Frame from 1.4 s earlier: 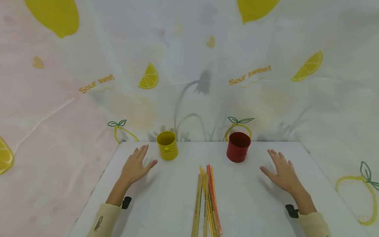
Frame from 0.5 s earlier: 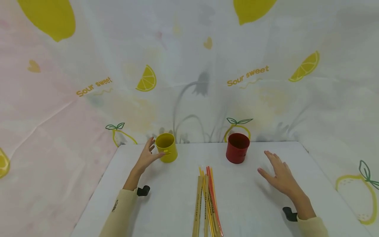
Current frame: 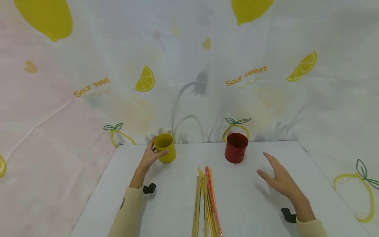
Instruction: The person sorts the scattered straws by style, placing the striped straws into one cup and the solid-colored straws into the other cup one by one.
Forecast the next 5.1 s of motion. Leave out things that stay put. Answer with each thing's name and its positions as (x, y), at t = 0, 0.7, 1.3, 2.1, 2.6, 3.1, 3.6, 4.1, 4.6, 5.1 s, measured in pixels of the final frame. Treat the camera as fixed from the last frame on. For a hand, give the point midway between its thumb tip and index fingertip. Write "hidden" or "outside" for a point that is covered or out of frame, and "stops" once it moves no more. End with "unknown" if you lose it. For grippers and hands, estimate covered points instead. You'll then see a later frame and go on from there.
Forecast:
brown paper-wrapped straw: (205, 209) (205, 209) (205, 209) (205, 209) (205, 209) (205, 209) (205, 207) (206, 206) (207, 205) (204, 185)
right hand: (258, 163) (250, 165) (233, 172) (213, 183) (206, 195) (204, 202) (204, 203) (203, 203) (201, 201) (200, 181)

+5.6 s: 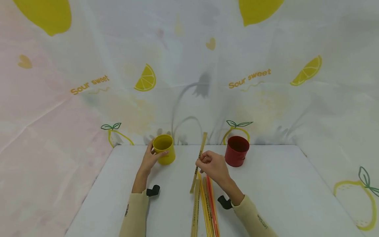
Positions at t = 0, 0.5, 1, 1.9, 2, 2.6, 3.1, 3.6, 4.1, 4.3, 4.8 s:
brown paper-wrapped straw: (198, 162) (194, 139) (189, 129) (176, 139) (174, 140) (169, 145) stops
right hand: (196, 162) (190, 141) (184, 131) (175, 138) (173, 140) (167, 147) (173, 150) (180, 163) (185, 179) (187, 184) (193, 193)

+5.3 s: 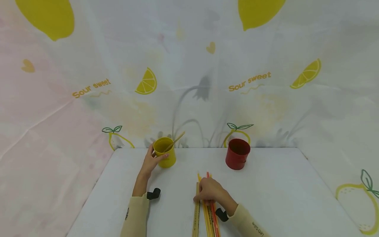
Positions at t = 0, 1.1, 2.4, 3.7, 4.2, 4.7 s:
brown paper-wrapped straw: (197, 215) (200, 215) (199, 177) (190, 135) (185, 136) (180, 139)
right hand: (194, 201) (194, 202) (193, 166) (191, 133) (184, 135) (179, 138)

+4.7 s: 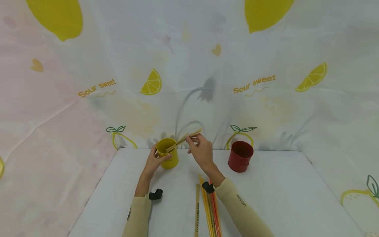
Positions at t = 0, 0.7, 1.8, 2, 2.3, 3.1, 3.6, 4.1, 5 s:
brown paper-wrapped straw: (184, 140) (174, 148) stops
brown paper-wrapped straw: (197, 217) (197, 217) (197, 217) (197, 217) (197, 217) (196, 216) (199, 216) (200, 215) (200, 195)
right hand: (183, 138) (184, 146) (186, 173) (188, 180) (193, 188) (193, 202) (193, 203) (193, 201) (194, 178)

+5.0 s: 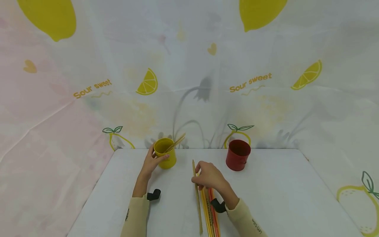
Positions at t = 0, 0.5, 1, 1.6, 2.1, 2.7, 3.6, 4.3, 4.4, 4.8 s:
brown paper-wrapped straw: (197, 194) (191, 172) (187, 157) (190, 143) (189, 139) (184, 140) (178, 144) (172, 147) stops
right hand: (191, 177) (191, 157) (189, 146) (192, 138) (192, 136) (187, 138) (181, 142) (182, 145) (183, 146) (186, 149)

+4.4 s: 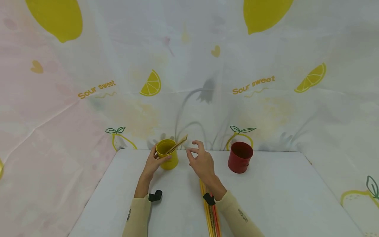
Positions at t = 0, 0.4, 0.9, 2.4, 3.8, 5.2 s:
brown paper-wrapped straw: (211, 216) (211, 216) (211, 216) (212, 216) (212, 215) (205, 191)
right hand: (185, 147) (188, 150) (190, 160) (202, 189) (203, 186) (198, 168)

